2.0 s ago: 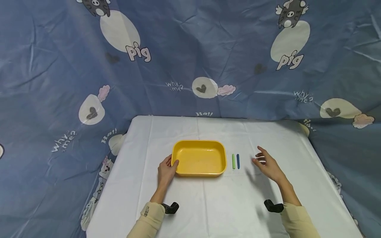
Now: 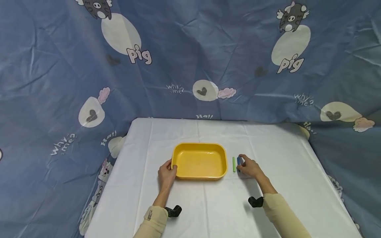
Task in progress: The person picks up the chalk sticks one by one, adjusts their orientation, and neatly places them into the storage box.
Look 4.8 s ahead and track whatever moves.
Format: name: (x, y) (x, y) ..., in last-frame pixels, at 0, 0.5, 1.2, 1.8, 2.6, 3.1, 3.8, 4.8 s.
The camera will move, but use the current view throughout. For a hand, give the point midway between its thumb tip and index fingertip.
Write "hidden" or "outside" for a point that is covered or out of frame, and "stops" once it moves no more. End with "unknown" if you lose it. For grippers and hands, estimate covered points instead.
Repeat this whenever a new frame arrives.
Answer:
blue chalk stick: (239, 163) (239, 164) (238, 163) (238, 157) (229, 148) (220, 145) (212, 147) (193, 160)
right hand: (235, 161) (234, 162) (235, 162) (235, 155) (225, 145) (217, 142) (208, 144) (189, 158)

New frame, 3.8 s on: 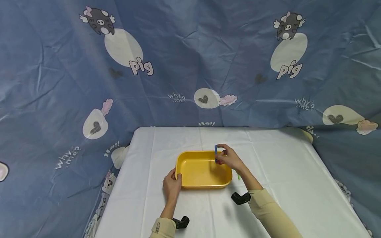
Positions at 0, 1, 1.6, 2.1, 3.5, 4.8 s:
blue chalk stick: (215, 154) (197, 167) (193, 170) stops
right hand: (211, 151) (193, 166) (188, 169) (187, 169) (221, 146) (235, 163)

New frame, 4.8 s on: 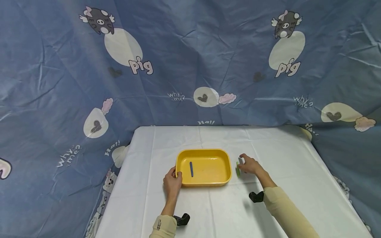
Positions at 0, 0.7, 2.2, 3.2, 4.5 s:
green chalk stick: (238, 169) (238, 168) (230, 149) (206, 153) (198, 167)
right hand: (234, 161) (233, 164) (226, 145) (202, 149) (194, 164)

